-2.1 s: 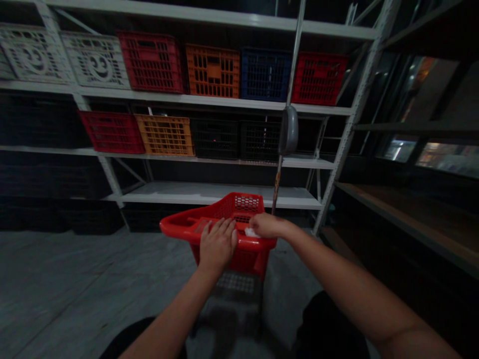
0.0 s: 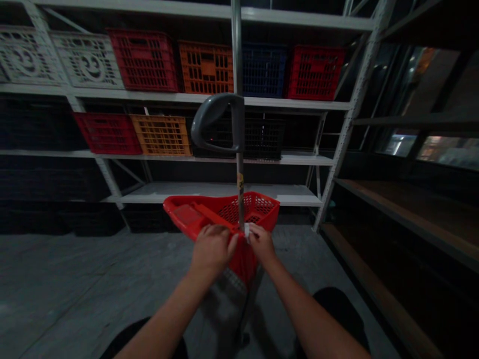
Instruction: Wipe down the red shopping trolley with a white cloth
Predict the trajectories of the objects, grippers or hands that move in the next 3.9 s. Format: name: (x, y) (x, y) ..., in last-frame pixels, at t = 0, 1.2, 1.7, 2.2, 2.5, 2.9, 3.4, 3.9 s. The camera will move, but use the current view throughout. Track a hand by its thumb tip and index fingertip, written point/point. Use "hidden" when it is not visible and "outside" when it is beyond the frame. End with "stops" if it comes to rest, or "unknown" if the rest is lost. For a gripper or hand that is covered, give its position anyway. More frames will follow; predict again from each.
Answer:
red shopping trolley: (234, 229) (231, 239) (233, 239) (237, 241) (240, 240) (240, 242) (243, 244) (244, 243)
white cloth: (249, 230) (244, 238) (235, 238) (236, 241) (248, 235) (239, 237) (243, 242) (243, 240)
left hand: (233, 235)/(228, 234) (218, 246)/(206, 254) (211, 251)/(200, 257) (209, 248)/(199, 254) (210, 242)/(205, 244) (215, 239)/(202, 243) (208, 239)/(196, 243) (205, 238)/(194, 243)
right hand: (257, 232)/(248, 227) (248, 237)/(247, 238) (242, 240)/(233, 237) (233, 246)/(232, 242) (253, 238)/(252, 240) (248, 240)/(244, 240) (250, 246)/(240, 241) (249, 248)/(239, 243)

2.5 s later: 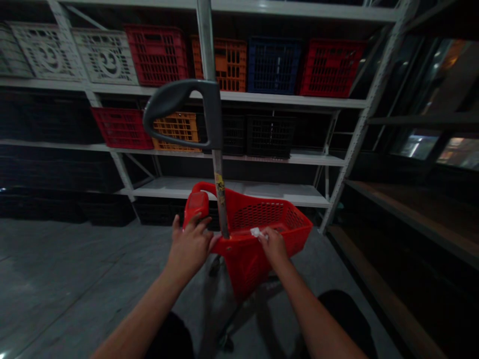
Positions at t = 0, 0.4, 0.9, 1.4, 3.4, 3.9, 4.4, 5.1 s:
white cloth: (257, 232) (248, 234) (252, 239) (251, 237) hidden (211, 225) (215, 223) (276, 241)
left hand: (221, 237)/(216, 239) (225, 234)/(212, 237) (218, 234)/(206, 237) (215, 233)/(204, 237) (204, 238)/(196, 246) (205, 236)/(196, 245) (207, 232)/(198, 239) (207, 224)/(199, 231)
right hand: (261, 236)/(260, 238) (256, 238)/(252, 237) (259, 243)/(249, 237) (258, 245)/(248, 239) unknown

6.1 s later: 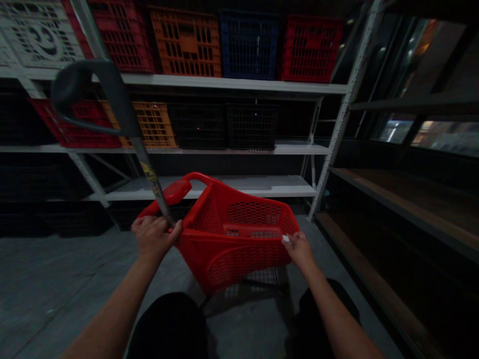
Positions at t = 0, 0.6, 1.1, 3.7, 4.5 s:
white cloth: (286, 239) (290, 235) (212, 235) hidden (251, 302)
right hand: (286, 240)/(283, 238) (292, 236)/(286, 237) (214, 235)/(209, 237) (238, 212)/(241, 216) (254, 280)/(253, 286)

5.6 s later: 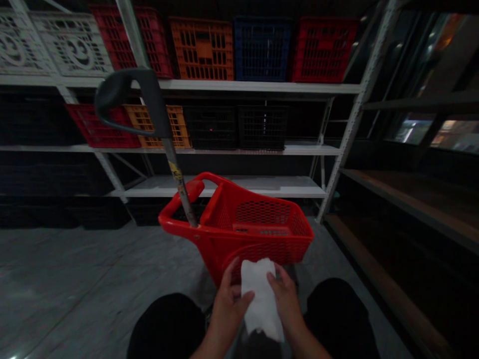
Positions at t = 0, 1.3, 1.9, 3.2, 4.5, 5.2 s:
white cloth: (260, 297) (262, 253) (263, 244) (229, 237) (260, 237) (295, 242)
left hand: (254, 291)/(237, 263) (207, 251)/(204, 243) (203, 219)/(192, 224) (204, 218)/(193, 223) (200, 213)/(189, 219) (203, 219)/(194, 206)
right hand: (269, 272)/(267, 261) (266, 251)/(264, 241) (274, 248)/(257, 240) (238, 240)/(226, 228) (267, 240)/(258, 230) (300, 243)/(290, 235)

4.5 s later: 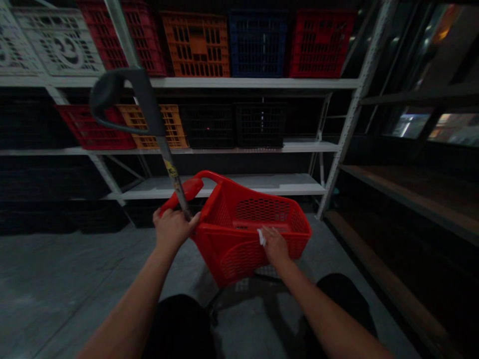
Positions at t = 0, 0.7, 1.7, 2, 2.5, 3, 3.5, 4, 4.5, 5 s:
red shopping trolley: (243, 229) (241, 232) (238, 229) (231, 229) (226, 229) (224, 229) (224, 228) (223, 233) (231, 233) (235, 231)
white cloth: (262, 236) (297, 240) (257, 240) (295, 250) (283, 259) (280, 259) (278, 260) (286, 244) (295, 234) (285, 261)
left hand: (200, 214)/(189, 220) (203, 220)/(193, 208) (228, 229)/(219, 231) (216, 231)/(207, 232) (269, 248)/(261, 250) (267, 248)/(260, 255) (267, 252)/(259, 258) (264, 263)/(258, 268) (268, 269)/(262, 273) (256, 269)/(252, 274)
right hand: (269, 239)/(259, 229) (302, 241)/(292, 232) (265, 247)/(255, 237) (303, 256)/(291, 249) (285, 266)/(279, 264) (282, 262)/(279, 266) (282, 261)/(279, 265) (288, 247)/(285, 250) (298, 237)/(295, 239) (289, 264)/(286, 268)

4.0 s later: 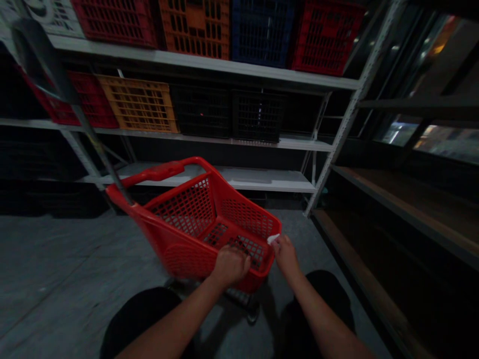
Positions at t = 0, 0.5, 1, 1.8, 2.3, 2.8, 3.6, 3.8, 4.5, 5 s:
red shopping trolley: (210, 225) (218, 226) (222, 223) (221, 223) (220, 223) (220, 225) (220, 223) (220, 224) (217, 229) (215, 229)
white cloth: (273, 239) (283, 229) (271, 255) (261, 257) (265, 253) (261, 253) (263, 247) (256, 228) (251, 220) (251, 221)
left hand: (249, 257)/(242, 262) (253, 263)/(247, 267) (241, 263)/(236, 268) (268, 268)/(256, 270) (247, 271)/(238, 273) (238, 272)/(229, 278) (258, 263)/(247, 271) (254, 267)/(244, 274) (247, 275)/(237, 282) (238, 283)/(227, 289)
right hand: (274, 242)/(271, 245) (285, 233)/(282, 234) (274, 259)/(271, 263) (267, 257)/(263, 262) (272, 255)/(269, 257) (264, 256)/(261, 257) (266, 251)/(263, 252) (261, 232)/(258, 234) (255, 223)/(252, 224) (253, 222)/(250, 224)

